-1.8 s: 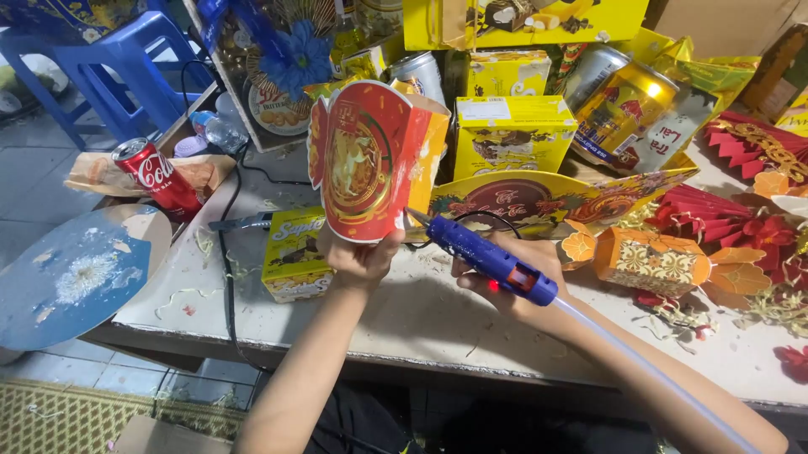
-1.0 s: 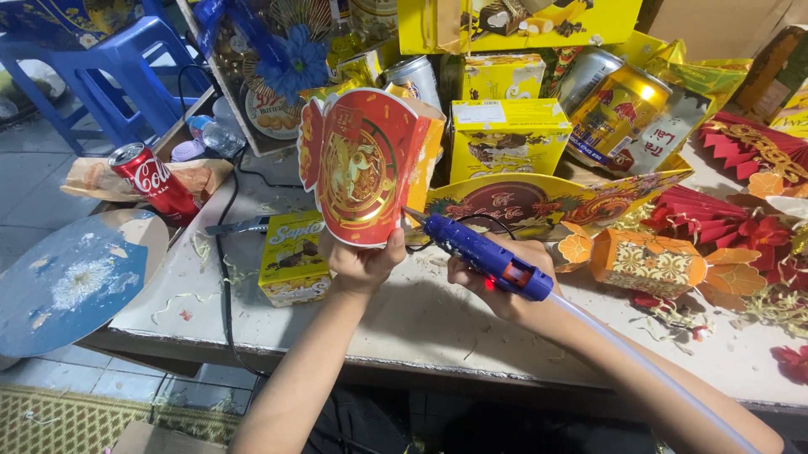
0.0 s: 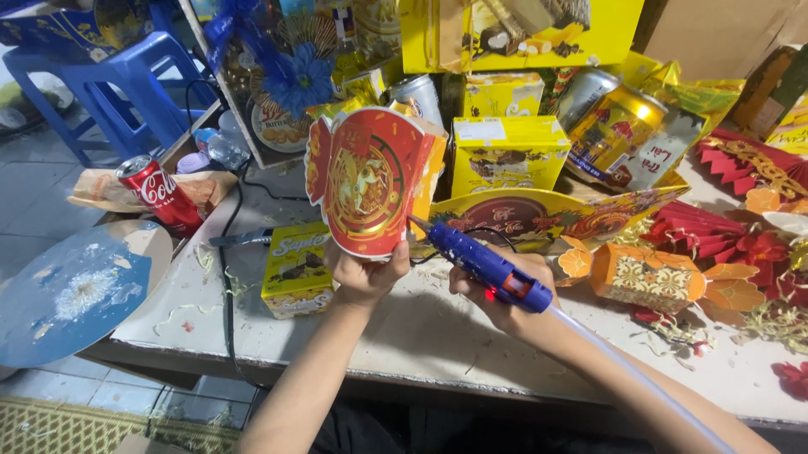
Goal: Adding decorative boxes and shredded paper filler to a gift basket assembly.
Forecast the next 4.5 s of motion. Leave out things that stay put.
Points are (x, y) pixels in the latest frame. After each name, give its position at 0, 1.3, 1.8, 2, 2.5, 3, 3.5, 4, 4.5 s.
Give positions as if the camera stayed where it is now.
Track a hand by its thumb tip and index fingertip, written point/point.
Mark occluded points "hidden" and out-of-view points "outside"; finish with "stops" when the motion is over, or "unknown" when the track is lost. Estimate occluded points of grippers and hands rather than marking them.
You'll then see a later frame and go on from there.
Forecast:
red and orange money-bag-shaped decorative box: (376, 183) (383, 172) (383, 179) (389, 181) (367, 210) (368, 213) (345, 154) (444, 242) (424, 251)
blue hot glue gun: (487, 266) (483, 267) (490, 266) (497, 258) (515, 241) (500, 241) (573, 195) (581, 194) (572, 187)
left hand: (412, 241)/(381, 215) (399, 239)/(380, 225) (412, 241)/(381, 215) (412, 244)/(384, 221) (335, 259)/(355, 232) (367, 250)/(360, 220) (367, 235)/(314, 147) (448, 292)/(403, 209) (436, 286)/(373, 216)
right hand: (454, 278)/(461, 285) (443, 281)/(466, 286) (450, 278)/(462, 286) (461, 273)/(467, 275) (501, 264)/(472, 261) (486, 255)/(466, 265) (581, 204)/(539, 214) (593, 205)/(535, 192) (566, 191)/(529, 184)

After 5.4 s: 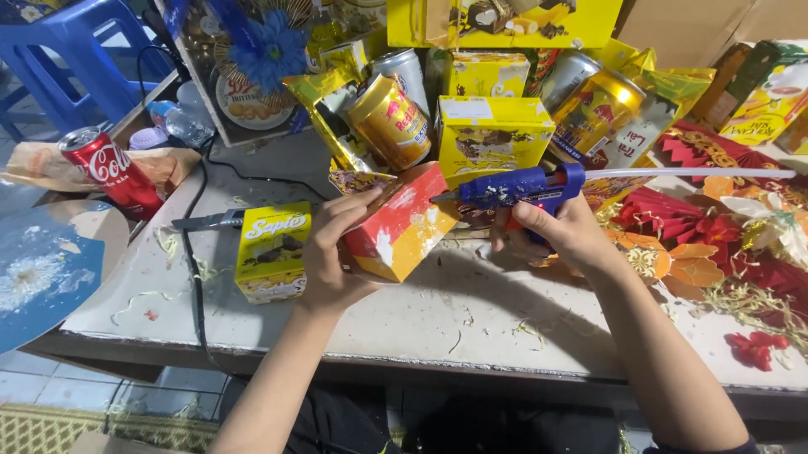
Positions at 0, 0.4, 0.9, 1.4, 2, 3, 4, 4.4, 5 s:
red and orange money-bag-shaped decorative box: (400, 223) (404, 227) (401, 224) (404, 228) (405, 229) (388, 222) (391, 218) (382, 218) (376, 210)
blue hot glue gun: (520, 192) (516, 200) (520, 195) (516, 196) (513, 197) (504, 221) (503, 219) (506, 227) (476, 252)
left hand: (414, 261)/(365, 208) (417, 265)/(371, 212) (413, 254)/(363, 208) (415, 255)/(366, 212) (414, 255)/(363, 211) (410, 270)/(356, 223) (411, 263)/(354, 218) (395, 264)/(336, 231) (404, 253)/(329, 231)
right hand: (518, 206)/(500, 225) (512, 213)/(498, 232) (522, 210)/(504, 227) (515, 208)/(499, 230) (514, 211)/(501, 234) (489, 249)/(488, 256) (474, 244)/(495, 248) (482, 252)/(488, 251) (470, 275)/(463, 234)

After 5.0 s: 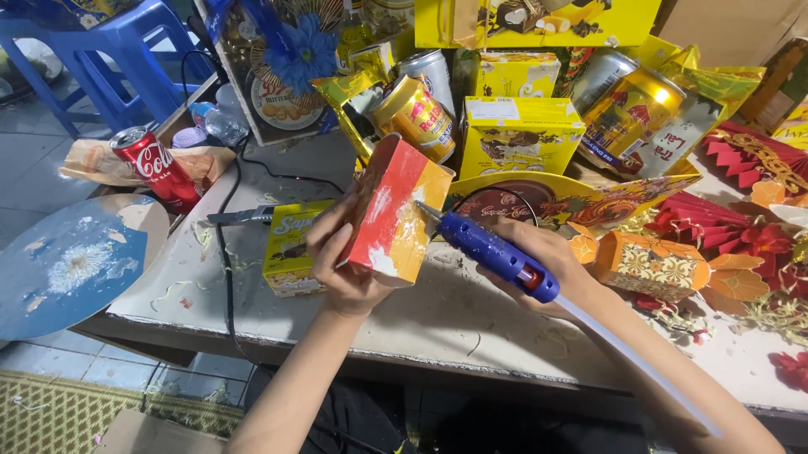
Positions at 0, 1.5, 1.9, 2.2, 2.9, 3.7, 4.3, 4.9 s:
red and orange money-bag-shaped decorative box: (396, 209) (395, 208) (392, 209) (395, 209) (415, 213) (431, 185) (417, 220) (427, 227)
blue hot glue gun: (496, 255) (504, 265) (493, 270) (502, 250) (596, 170) (547, 215) (544, 213) (534, 211)
left hand: (423, 253)/(351, 229) (414, 260)/(351, 228) (411, 259)/(345, 229) (419, 258)/(349, 230) (424, 248)/(372, 190) (471, 241)/(405, 175) (437, 245)/(382, 217) (440, 270)/(411, 224)
right hand: (489, 277)/(483, 236) (493, 289)/(478, 264) (487, 293)/(478, 264) (491, 271)/(484, 243) (607, 181)/(556, 182) (556, 213)/(517, 218) (554, 223)/(516, 246) (550, 217)/(530, 245)

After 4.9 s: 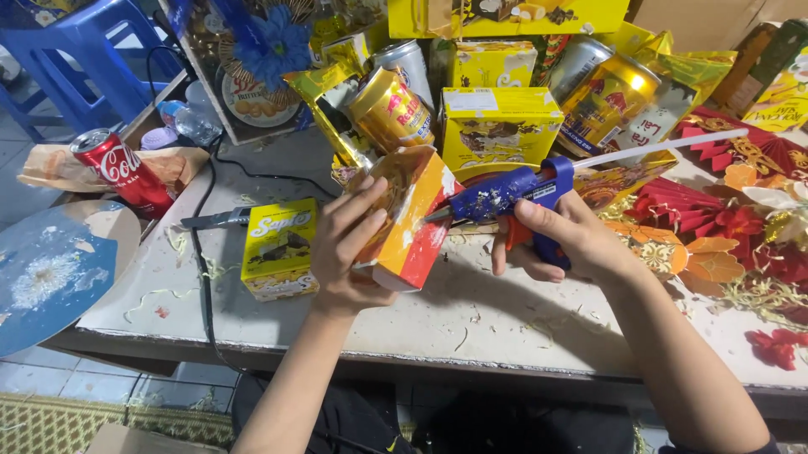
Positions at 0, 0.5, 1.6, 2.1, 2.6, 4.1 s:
red and orange money-bag-shaped decorative box: (407, 218) (401, 213) (380, 207) (384, 206) (303, 190) (795, 94)
blue hot glue gun: (514, 198) (509, 205) (505, 213) (496, 228) (452, 266) (421, 299)
left hand: (422, 262)/(390, 216) (413, 264)/(372, 217) (406, 242)/(347, 231) (407, 232)/(357, 225) (352, 235)/(252, 216) (488, 82)/outside
right hand: (529, 204)/(511, 233) (528, 209)/(497, 223) (526, 223)/(499, 248) (501, 248)/(488, 259) (475, 294)/(462, 259) outside

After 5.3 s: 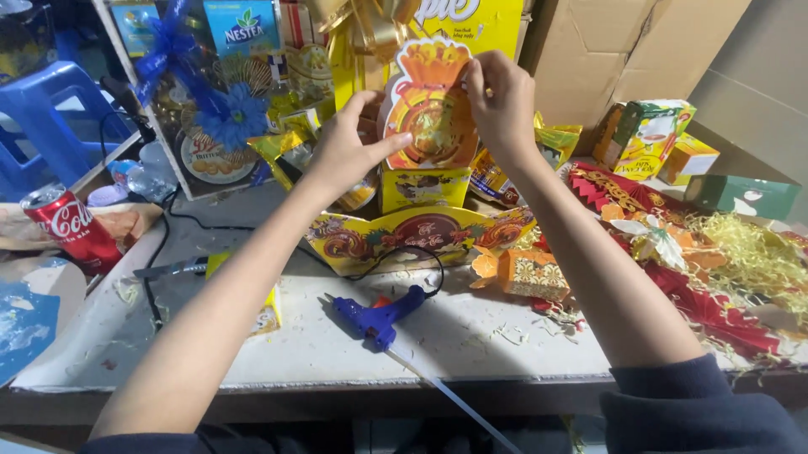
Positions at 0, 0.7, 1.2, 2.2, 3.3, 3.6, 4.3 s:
left hand: (407, 141)/(389, 100) (411, 146)/(389, 101) (411, 148)/(400, 124) stops
right hand: (471, 65)/(469, 74) (471, 77)/(473, 76) (466, 93)/(470, 100) (478, 101)/(462, 130) (475, 113)/(468, 133) (477, 111)/(469, 128) (478, 110)/(473, 125)

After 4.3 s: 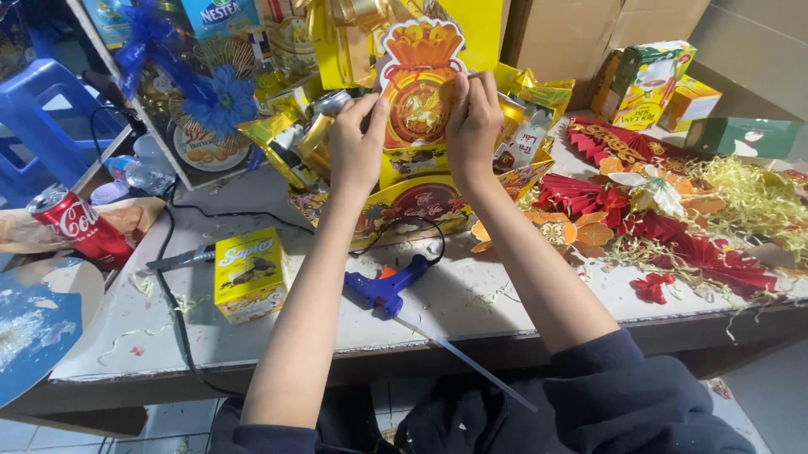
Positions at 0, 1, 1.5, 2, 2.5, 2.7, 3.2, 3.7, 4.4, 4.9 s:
left hand: (385, 102)/(384, 97) (409, 107)/(397, 107) (419, 139)/(385, 94) (418, 153)/(383, 99) (420, 147)/(387, 109) (417, 149)/(387, 109) (413, 149)/(383, 101) (415, 147)/(386, 107) (393, 140)/(369, 78) (409, 135)/(404, 145)

